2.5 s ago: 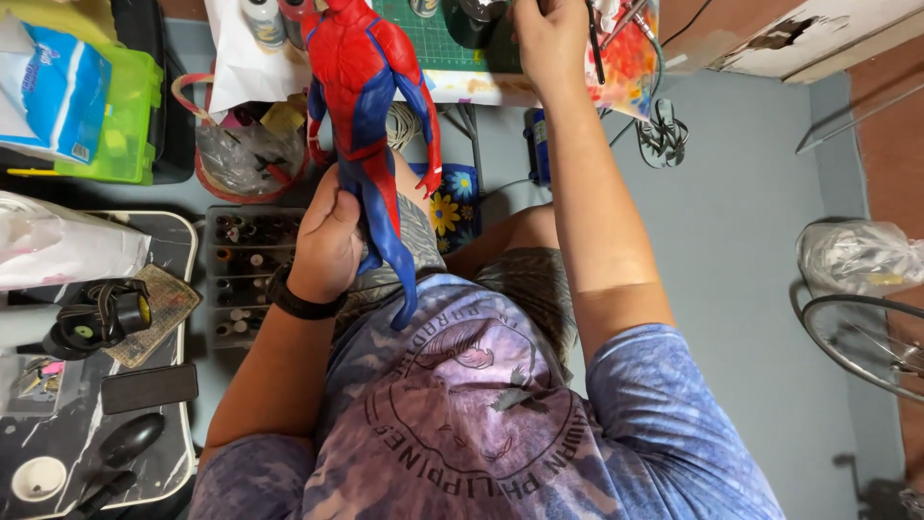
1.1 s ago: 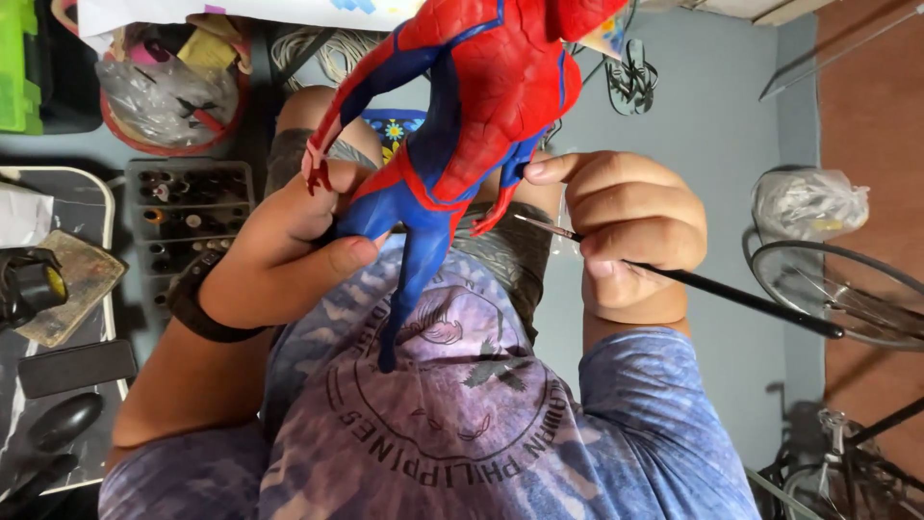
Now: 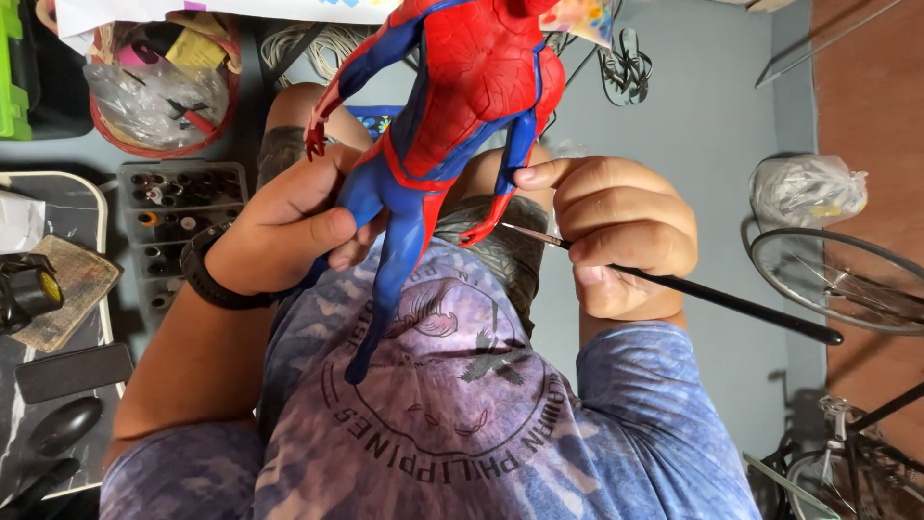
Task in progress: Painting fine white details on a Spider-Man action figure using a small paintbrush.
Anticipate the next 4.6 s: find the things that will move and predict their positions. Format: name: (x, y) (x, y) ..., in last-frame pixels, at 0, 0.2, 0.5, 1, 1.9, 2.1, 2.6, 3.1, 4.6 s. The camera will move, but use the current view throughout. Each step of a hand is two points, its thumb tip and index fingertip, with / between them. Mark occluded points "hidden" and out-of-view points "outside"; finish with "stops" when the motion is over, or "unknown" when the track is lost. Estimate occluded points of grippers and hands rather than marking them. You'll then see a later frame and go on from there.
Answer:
red and blue Spider-Man action figure: (430, 149) (435, 159) (439, 166) (439, 164) (439, 161) (438, 161) (438, 160) (429, 150) (427, 148)
fine black-handled paintbrush: (673, 283) (672, 285) (655, 293) (645, 296) (647, 291) (646, 291) (645, 290) (653, 275) (643, 273)
left hand: (349, 221)/(386, 189) (356, 226)/(383, 205) (353, 231)/(370, 223) (359, 232)/(376, 221) (358, 227)/(382, 212) (358, 227)/(378, 215) (355, 227)/(378, 215) (356, 218)/(387, 198) (350, 219)/(383, 193)
right hand: (587, 275)/(577, 263) (586, 276)/(576, 261) (576, 277)/(568, 260) (567, 275)/(558, 257) (566, 274)/(558, 259) (567, 273)/(556, 259) (563, 267)/(560, 261) (575, 265)/(561, 259) (561, 259)/(554, 250)

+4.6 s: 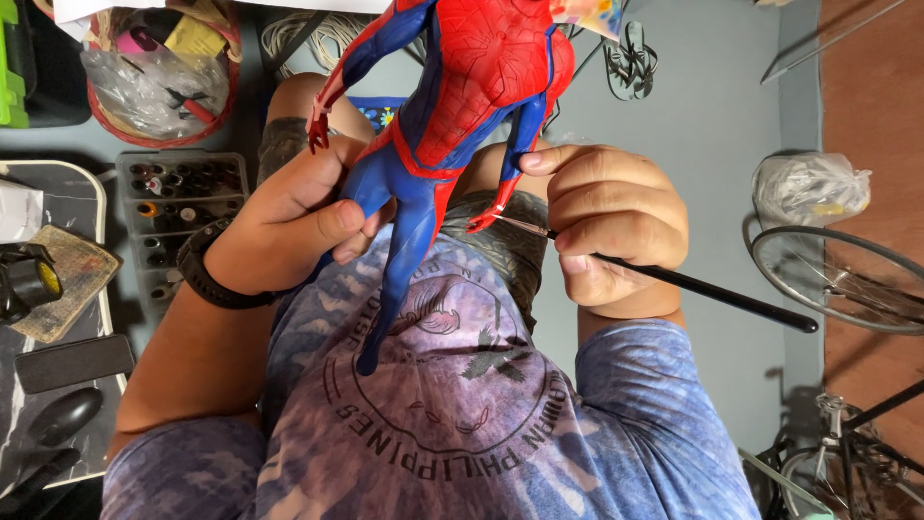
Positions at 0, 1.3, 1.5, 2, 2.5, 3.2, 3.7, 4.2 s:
fine black-handled paintbrush: (655, 272) (669, 251) (667, 249) (662, 251) stops
right hand: (571, 256)/(563, 246) (585, 246)/(576, 238) (579, 239)/(573, 234) (574, 240)/(562, 235) stops

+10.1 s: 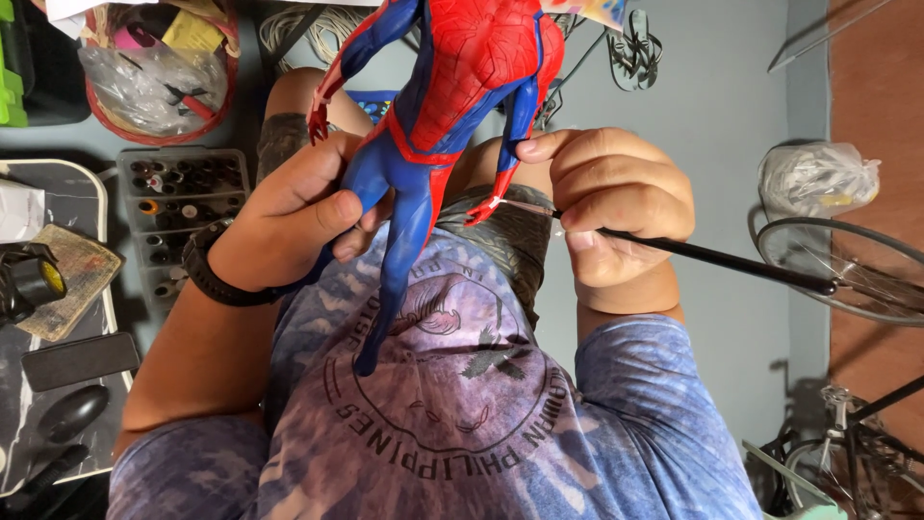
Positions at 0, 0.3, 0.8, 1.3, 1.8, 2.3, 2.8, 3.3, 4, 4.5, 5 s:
red and blue Spider-Man action figure: (430, 127) (429, 126) (299, 71) (223, 50) (217, 51) (265, 65) (324, 103) (355, 108) (369, 118) (385, 121) (393, 122)
fine black-handled paintbrush: (666, 244) (665, 243) outside (635, 2) (621, 24) (603, 53) (624, 189) (610, 186) (617, 182) (614, 194) (606, 219)
left hand: (353, 202)/(387, 180) (354, 200)/(381, 183) (281, 150)/(301, 175) (218, 156)/(234, 93) (229, 142)/(223, 82) (260, 164)/(268, 105) (327, 198)/(331, 162) (351, 198)/(346, 171) (359, 207)/(349, 175) (370, 215)/(357, 185) (371, 216)/(362, 187)
right hand: (576, 230)/(569, 226) (574, 230)/(565, 225) outside outside outside (534, 30)/(549, 30) (556, 157)/(571, 148) (547, 151)/(560, 145) (559, 154)/(561, 143) (548, 163)/(551, 152) (536, 181)/(542, 169)

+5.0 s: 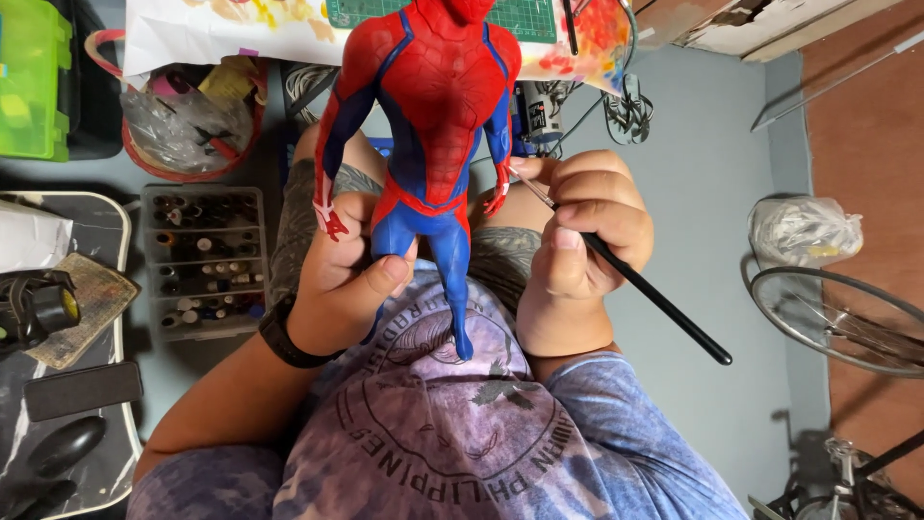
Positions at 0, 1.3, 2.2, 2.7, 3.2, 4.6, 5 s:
right hand: (558, 231)/(561, 221) (546, 230)/(544, 216) (546, 228)/(542, 216) (544, 227)/(544, 215) (544, 230)/(545, 219) (546, 235)/(545, 227) (546, 236)/(544, 229)

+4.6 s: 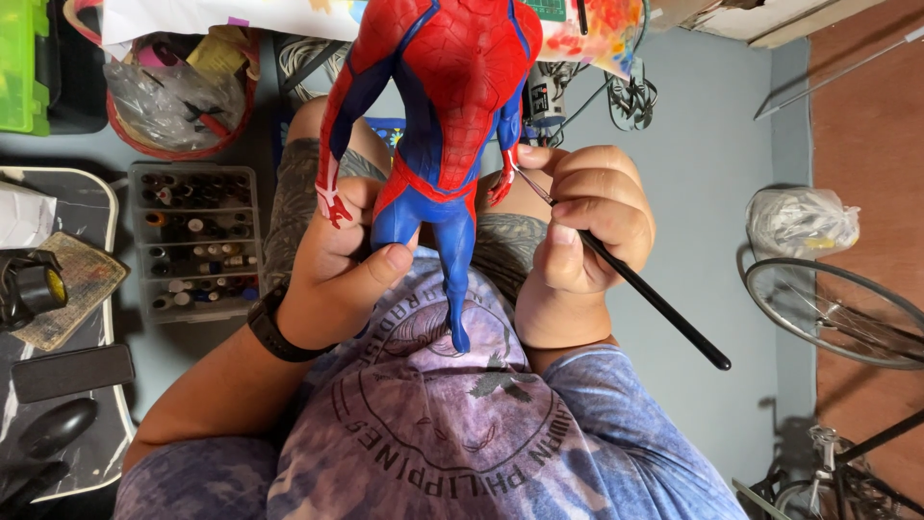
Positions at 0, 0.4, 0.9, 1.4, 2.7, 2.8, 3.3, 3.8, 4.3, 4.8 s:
fine black-handled paintbrush: (621, 267) (622, 267) (625, 269) (630, 272) (635, 245) stops
right hand: (555, 227)/(553, 218) (555, 228)/(552, 220) (555, 233)/(550, 224) (557, 234)/(553, 225) (576, 215)/(576, 206) stops

